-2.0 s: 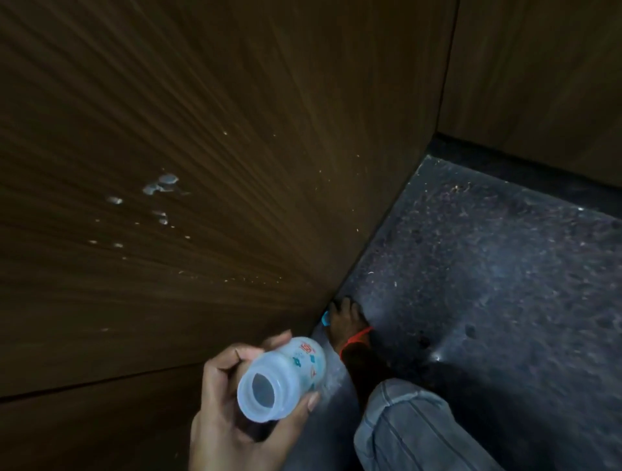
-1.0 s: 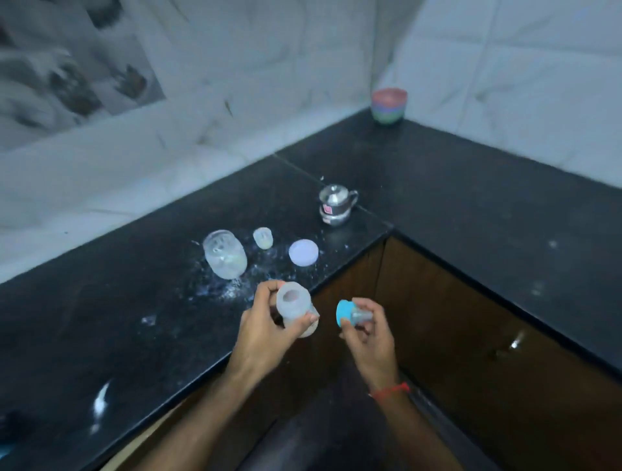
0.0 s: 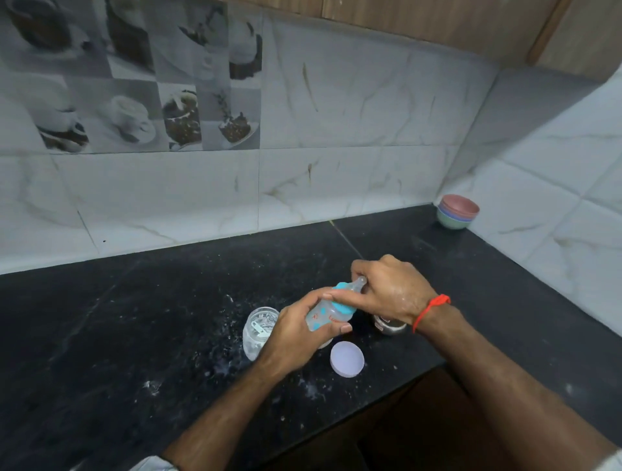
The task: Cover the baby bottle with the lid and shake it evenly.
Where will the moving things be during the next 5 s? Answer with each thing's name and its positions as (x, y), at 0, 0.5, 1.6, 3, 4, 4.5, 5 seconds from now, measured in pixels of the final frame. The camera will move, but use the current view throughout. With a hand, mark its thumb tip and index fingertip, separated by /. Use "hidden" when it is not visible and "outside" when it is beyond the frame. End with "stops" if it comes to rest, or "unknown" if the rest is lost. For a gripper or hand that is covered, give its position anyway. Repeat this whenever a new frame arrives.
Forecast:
clear printed baby bottle: (325, 312) (322, 274) (363, 264) (362, 246) (377, 233) (381, 221) (387, 221)
blue bottle lid with nipple: (346, 294) (331, 251) (374, 242) (373, 225) (389, 213) (400, 209) (407, 209)
left hand: (351, 324)/(338, 290) (344, 274)/(327, 251) (376, 266)/(363, 244) (378, 255)/(356, 228) (327, 262)/(315, 217) (327, 257)/(319, 220) (325, 261)/(322, 223)
right hand: (328, 292)/(361, 294) (382, 255)/(365, 248) (354, 236)/(355, 224) (357, 229)/(366, 206) (365, 233)/(397, 189) (373, 227)/(412, 188) (379, 230)/(419, 191)

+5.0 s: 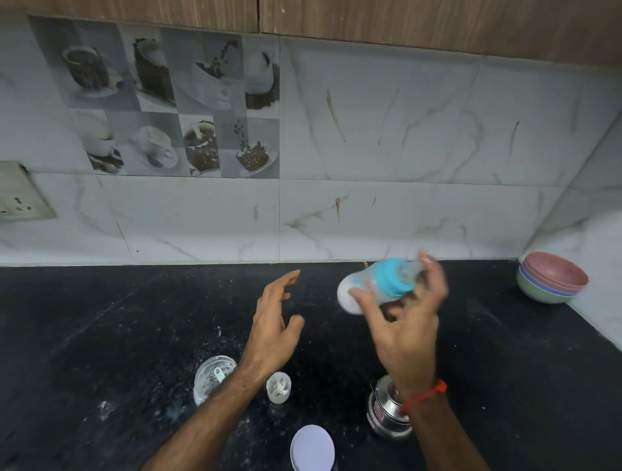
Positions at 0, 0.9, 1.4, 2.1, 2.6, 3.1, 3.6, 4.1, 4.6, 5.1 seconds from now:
clear printed baby bottle: (362, 289) (364, 280) (348, 314) (375, 270) (361, 285) (347, 321) (336, 330) (391, 280) (358, 309) (347, 314)
blue bottle lid with nipple: (395, 277) (404, 271) (366, 285) (422, 255) (404, 275) (370, 292) (355, 295) (445, 277) (383, 285) (369, 290)
left hand: (294, 320)/(297, 273) (295, 310)/(301, 277) (300, 309)/(310, 280) (296, 313)/(306, 286) (301, 312)/(312, 285) (304, 306)/(314, 294) (322, 297)/(354, 344) (294, 291)/(299, 286) (308, 300)/(304, 283) (308, 307)/(303, 283)
right hand: (352, 298)/(413, 255) (356, 289)/(427, 249) (332, 307)/(374, 252) (367, 275)/(435, 232) (353, 293)/(429, 249) (333, 313)/(375, 259) (331, 333)/(363, 259) (378, 297)/(468, 258) (348, 306)/(401, 252) (343, 308)/(392, 258)

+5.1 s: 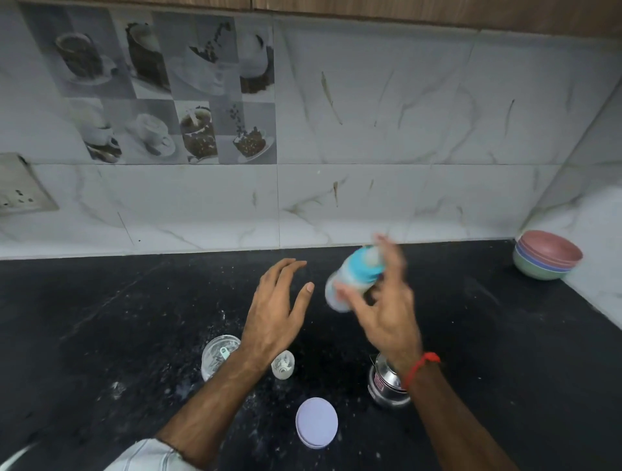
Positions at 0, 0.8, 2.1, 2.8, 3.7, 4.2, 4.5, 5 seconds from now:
clear printed baby bottle: (346, 286) (368, 260) (347, 282) (386, 257) (377, 267) (360, 275) (357, 282) (353, 288)
blue bottle lid with nipple: (366, 263) (412, 256) (381, 258) (437, 252) (425, 264) (396, 252) (390, 262) (379, 265)
left hand: (309, 284)/(303, 262) (305, 291)/(304, 270) (309, 264)/(339, 289) (308, 291)/(302, 271) (307, 295)/(303, 273) (307, 290)/(306, 265) stops
right hand: (342, 282)/(388, 231) (360, 270)/(419, 228) (347, 288)/(408, 224) (373, 273)/(452, 229) (368, 279)/(435, 235) (357, 274)/(423, 216) (357, 281)/(415, 229) (349, 283)/(397, 233)

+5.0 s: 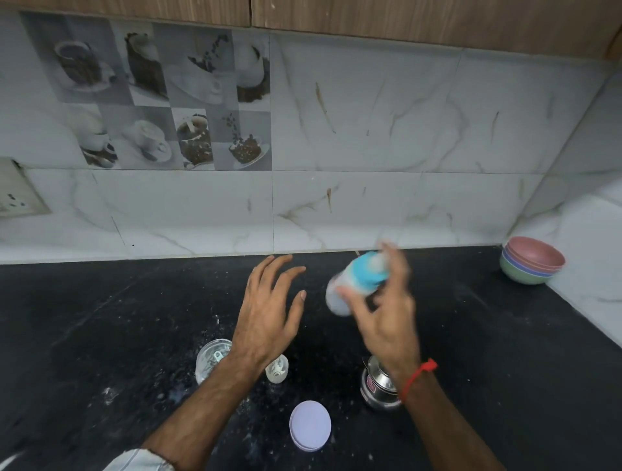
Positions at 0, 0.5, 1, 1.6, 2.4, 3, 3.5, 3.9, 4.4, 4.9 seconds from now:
clear printed baby bottle: (346, 290) (343, 278) (335, 311) (337, 308) (363, 251) (355, 261) (340, 311) (328, 291) (373, 241) (359, 258)
blue bottle lid with nipple: (370, 268) (373, 259) (346, 287) (352, 284) (408, 240) (396, 243) (357, 282) (360, 263) (423, 234) (400, 237)
left hand: (300, 293)/(298, 269) (298, 292)/(296, 268) (299, 291)/(298, 266) (294, 293)/(295, 267) (292, 292)/(293, 269) (295, 292)/(296, 266) (298, 291)/(300, 268) (308, 279)/(340, 304) (304, 265)/(306, 263) (300, 281)/(300, 262)
right hand: (342, 286)/(387, 238) (342, 280)/(398, 231) (322, 304)/(352, 254) (325, 298)/(362, 248) (359, 261)/(431, 217) (354, 268)/(414, 221) (332, 298)/(362, 250) (336, 276)/(370, 228) (366, 251)/(443, 203) (360, 258)/(431, 206)

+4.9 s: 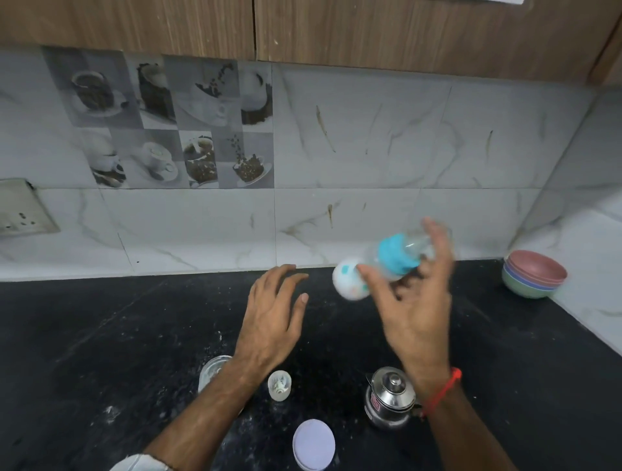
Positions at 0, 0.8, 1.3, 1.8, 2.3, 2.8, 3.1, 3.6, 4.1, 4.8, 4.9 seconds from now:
clear printed baby bottle: (359, 274) (347, 307) (363, 263) (319, 317) (340, 306) (341, 296) (330, 306) (372, 256) (354, 297) (329, 317) (337, 303)
blue bottle lid with nipple: (398, 253) (362, 280) (406, 260) (340, 286) (361, 278) (370, 277) (362, 280) (425, 248) (391, 276) (350, 283) (367, 272)
left hand: (302, 297)/(302, 278) (303, 301)/(308, 280) (299, 301)/(304, 280) (300, 289)/(333, 313) (307, 294)/(300, 272) (299, 297)/(303, 283) (303, 288)/(333, 303) (314, 277)/(317, 274) (295, 288)/(294, 268) (311, 290)/(345, 335) (303, 283)/(343, 313)
right hand: (360, 274)/(427, 223) (334, 299)/(364, 247) (355, 278)/(408, 236) (314, 313)/(344, 255) (330, 295)/(370, 246) (345, 290)/(396, 247) (332, 297)/(375, 249) (364, 273)/(430, 226) (358, 294)/(411, 246) (322, 312)/(362, 246) (336, 300)/(387, 236)

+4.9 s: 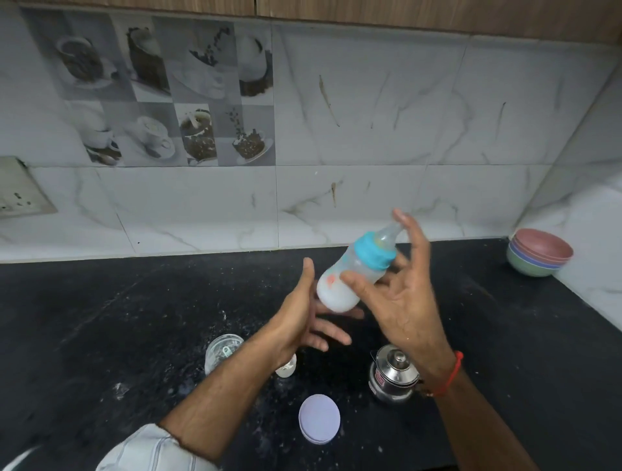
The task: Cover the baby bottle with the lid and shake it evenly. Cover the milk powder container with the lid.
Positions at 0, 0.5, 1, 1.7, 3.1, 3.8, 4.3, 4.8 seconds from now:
clear printed baby bottle: (345, 281) (351, 293) (379, 252) (325, 278) (317, 340) stops
blue bottle lid with nipple: (376, 249) (374, 261) (430, 250) (353, 247) (323, 320) stops
small clear bottle cap: (287, 367) (287, 367) (287, 367) (287, 367) (287, 367) (295, 372) (292, 369) (273, 362)
left hand: (309, 261)/(350, 292) (296, 255)/(304, 259) (299, 261)/(301, 255) (307, 272)/(338, 295) (247, 336)/(231, 303) (251, 382)/(223, 335) stops
right hand: (345, 278)/(399, 210) (345, 281)/(396, 223) (366, 266)/(435, 225) (349, 255)/(365, 220) (314, 336)/(328, 293) (294, 430)/(308, 378) (290, 401)/(304, 366) (278, 386)/(287, 350)

